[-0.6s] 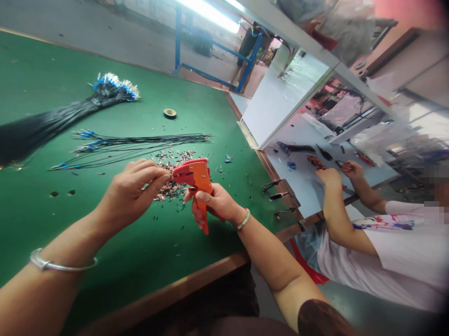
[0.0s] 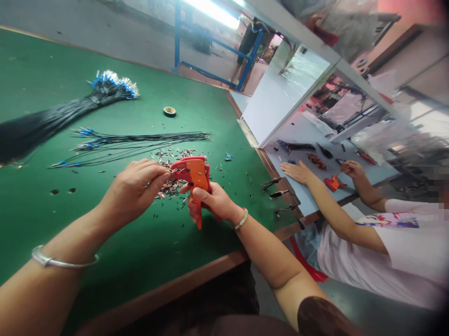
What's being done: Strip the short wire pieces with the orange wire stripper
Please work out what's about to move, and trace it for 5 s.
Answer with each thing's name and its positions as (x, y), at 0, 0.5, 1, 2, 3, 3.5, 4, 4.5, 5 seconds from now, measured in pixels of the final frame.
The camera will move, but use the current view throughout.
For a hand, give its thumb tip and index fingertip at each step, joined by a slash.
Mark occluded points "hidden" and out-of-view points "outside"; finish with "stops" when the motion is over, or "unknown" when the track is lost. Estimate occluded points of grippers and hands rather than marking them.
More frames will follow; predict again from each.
orange wire stripper: (197, 178) (173, 240) stops
short wire piece: (172, 172) (161, 163) (187, 186) (192, 194) (193, 190) (189, 183) stops
left hand: (169, 176)/(168, 180) (158, 169)/(159, 168) (180, 189)/(183, 190) (181, 198)/(193, 199) (183, 195)/(191, 193) (183, 190)/(185, 188) (185, 192)/(188, 193) (186, 190)/(184, 194) (187, 190)/(184, 197)
right hand: (193, 190)/(183, 193) (187, 238)/(179, 223) (192, 189)/(191, 195) (195, 196)/(201, 206) (207, 188)/(214, 199) (197, 181)/(192, 179) (192, 187)/(192, 186) stops

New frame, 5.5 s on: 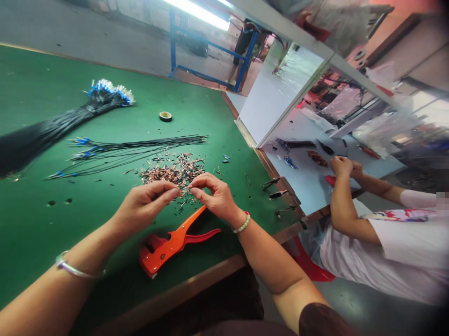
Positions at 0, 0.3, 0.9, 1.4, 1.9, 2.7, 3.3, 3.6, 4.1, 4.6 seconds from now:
orange wire stripper: (170, 245) (170, 245) (170, 245) (170, 245) (170, 247) (195, 175) (190, 181) stops
short wire piece: (184, 190) (185, 191) (186, 191) (186, 191) (149, 168) (167, 175) (179, 184) stops
left hand: (183, 193)/(179, 196) (185, 194)/(182, 198) (184, 194)/(183, 198) (182, 193)/(182, 196) (147, 172)/(150, 172) (165, 180)/(166, 181) (174, 190)/(179, 192) (178, 194)/(177, 199) (177, 194)/(177, 201) (176, 190)/(178, 195)
right hand: (191, 190)/(190, 191) (190, 190)/(192, 191) (191, 190)/(192, 189) (189, 190)/(191, 190) (192, 250)/(188, 223) (190, 211)/(179, 185) (189, 216)/(181, 205) (183, 210)/(182, 205) (181, 207)/(186, 206) (182, 203)/(185, 202)

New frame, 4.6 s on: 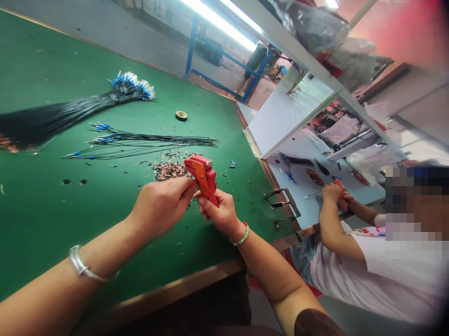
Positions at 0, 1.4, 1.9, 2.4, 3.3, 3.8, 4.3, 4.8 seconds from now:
orange wire stripper: (205, 179) (210, 183) (213, 183) (214, 181) (214, 181) (213, 182) (213, 181) (220, 177)
short wire piece: (196, 183) (187, 172) (185, 168) (184, 171) (185, 174) (182, 169) (185, 175) (180, 169)
left hand: (194, 186)/(192, 191) (183, 175)/(187, 177) (183, 171)/(183, 169) (183, 172)/(182, 177) (182, 177)/(182, 177) (178, 170)/(180, 173) (182, 176)/(183, 178) (179, 174)/(181, 174)
right hand: (197, 199)/(196, 199) (209, 200)/(193, 201) (208, 196)/(203, 202) (209, 195)/(207, 201) (217, 195)/(196, 199) (213, 199)/(198, 203) (208, 196)/(205, 203) (217, 193)/(202, 192)

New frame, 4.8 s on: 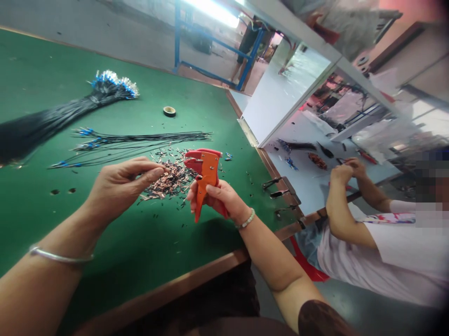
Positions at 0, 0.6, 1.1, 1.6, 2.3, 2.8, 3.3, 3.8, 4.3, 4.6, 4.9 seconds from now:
orange wire stripper: (208, 172) (199, 179) (200, 179) (199, 179) (170, 240) (175, 240) stops
short wire piece: (165, 167) (172, 172) (170, 173) (168, 168) (157, 163) (186, 185) (191, 188) (185, 184) (191, 188) (188, 189) (180, 184)
left hand: (163, 173)/(167, 173) (168, 177)/(173, 176) (166, 175)/(170, 175) (160, 170)/(169, 172) (154, 167)/(156, 167) (176, 190)/(183, 189) (185, 193)/(189, 196) (179, 188)/(182, 190) (186, 196)/(187, 195) (183, 193)/(185, 196) (177, 187)/(178, 191)
right hand: (205, 188)/(192, 189) (204, 193)/(186, 199) (204, 190)/(190, 201) (196, 194)/(196, 202) (182, 251)/(178, 223) (200, 181)/(199, 192) (204, 175)/(204, 193) (209, 169)/(207, 178) (199, 180)/(199, 194) (225, 162)/(224, 180) (213, 168)/(211, 171)

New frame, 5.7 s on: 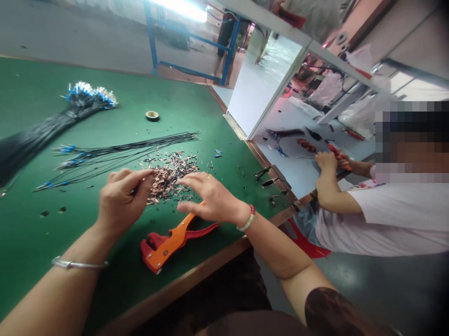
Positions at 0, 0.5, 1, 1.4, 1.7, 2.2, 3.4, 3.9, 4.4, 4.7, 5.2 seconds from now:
orange wire stripper: (173, 242) (169, 241) (210, 209) (221, 183) (208, 179) (184, 176) (180, 182) (180, 183) (199, 168) (224, 157) (195, 180)
short wire piece: (154, 172) (126, 152) (147, 208) (147, 219) (161, 194) (167, 185) (169, 189) (170, 189) (157, 179) (150, 178) (158, 182)
left hand: (151, 180)/(155, 174) (127, 162)/(129, 159) (143, 212)/(146, 212) (143, 222)/(148, 222) (156, 197)/(160, 199) (162, 186)/(165, 187) (165, 192)/(169, 195) (167, 193)/(171, 196) (154, 184)/(160, 181) (147, 183)/(151, 181) (153, 185)/(156, 185)
right hand: (177, 209)/(177, 188) (180, 248)/(180, 217) (228, 219)/(213, 210) (234, 200)/(216, 200) (214, 196)/(201, 199) (180, 197)/(174, 192) (172, 200)/(178, 206) (177, 200)/(185, 208) (200, 188)/(186, 186) (233, 159)/(210, 173) (208, 186)/(189, 205)

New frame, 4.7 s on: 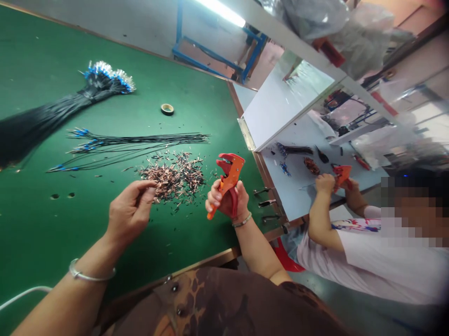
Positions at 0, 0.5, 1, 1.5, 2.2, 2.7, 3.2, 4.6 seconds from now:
orange wire stripper: (230, 176) (198, 196) (194, 201) (195, 201) (194, 199) (197, 195) (194, 201) (194, 198)
short wire piece: (156, 184) (163, 190) (169, 196) stops
left hand: (153, 190)/(157, 186) (159, 194)/(161, 191) (165, 199)/(168, 200) (162, 198)/(167, 199) (166, 198)/(167, 202) (164, 196)/(166, 194) (167, 199)/(170, 199) (166, 198)/(168, 198)
right hand: (238, 180)/(214, 187) (210, 205)/(188, 216) (204, 213)/(183, 223) (199, 214)/(188, 222) (198, 210)/(186, 217) (208, 202)/(183, 212) (206, 209)/(182, 220) (202, 207)/(186, 214)

